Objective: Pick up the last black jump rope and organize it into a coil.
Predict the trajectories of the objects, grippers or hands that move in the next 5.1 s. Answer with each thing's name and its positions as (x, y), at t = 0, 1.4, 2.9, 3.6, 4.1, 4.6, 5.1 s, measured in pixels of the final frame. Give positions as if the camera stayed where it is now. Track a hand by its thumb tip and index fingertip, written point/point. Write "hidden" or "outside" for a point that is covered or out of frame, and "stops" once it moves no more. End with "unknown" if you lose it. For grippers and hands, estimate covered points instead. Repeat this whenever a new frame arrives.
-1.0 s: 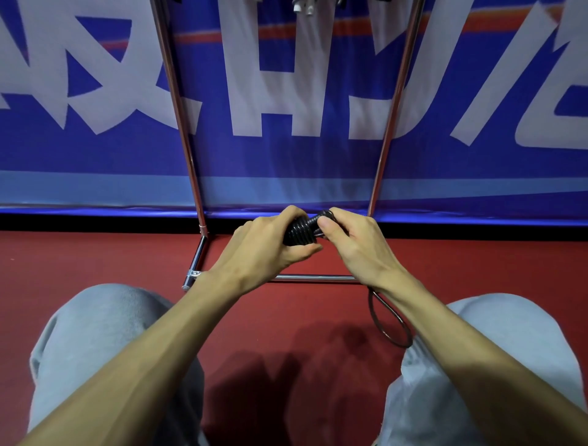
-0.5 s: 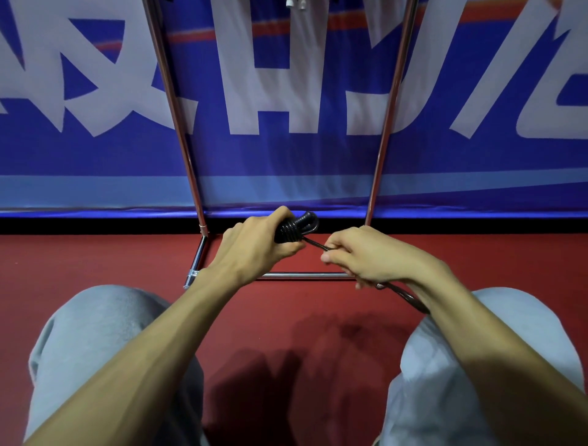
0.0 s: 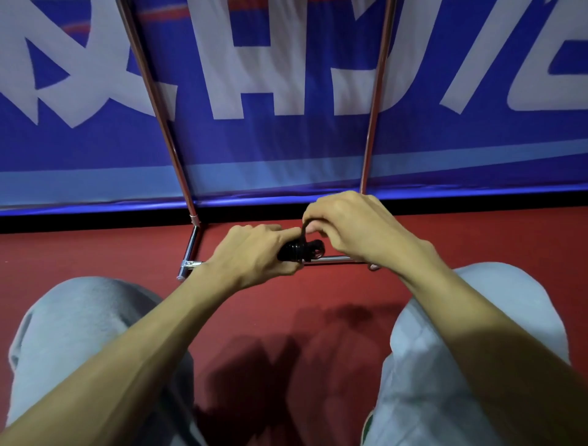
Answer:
black jump rope: (294, 250) (262, 199) (266, 198) (282, 204) (286, 205) (281, 204) (281, 207)
left hand: (305, 261)/(299, 239) (289, 203)/(277, 202) (290, 200)/(275, 196) (298, 213)/(283, 197) (300, 213)/(290, 196) (295, 208)/(275, 195) (291, 214)/(275, 191)
right hand: (304, 221)/(301, 224) (293, 197)/(306, 188) (309, 181)/(302, 171) (298, 189)/(304, 184) (302, 187)/(303, 181) (299, 200)/(303, 189) (301, 214)/(302, 184)

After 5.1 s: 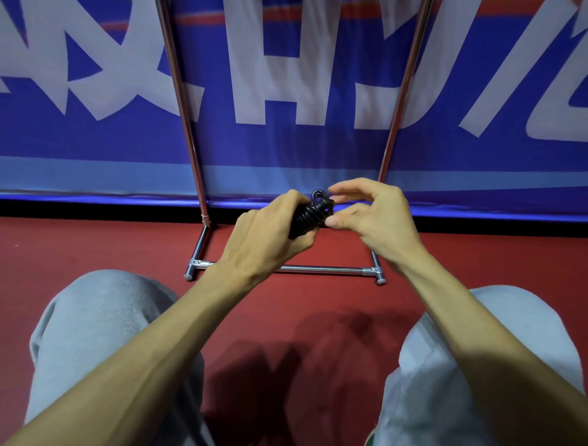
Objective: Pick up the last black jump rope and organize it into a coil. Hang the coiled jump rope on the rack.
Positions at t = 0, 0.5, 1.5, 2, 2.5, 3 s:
black jump rope: (307, 216) (314, 236) (354, 144) outside outside outside
left hand: (317, 224)/(303, 200) (324, 245)/(317, 223) (342, 87)/(355, 89) outside outside outside
right hand: (326, 225)/(330, 196) (330, 214)/(332, 218) (376, 47)/(377, 49) outside outside outside

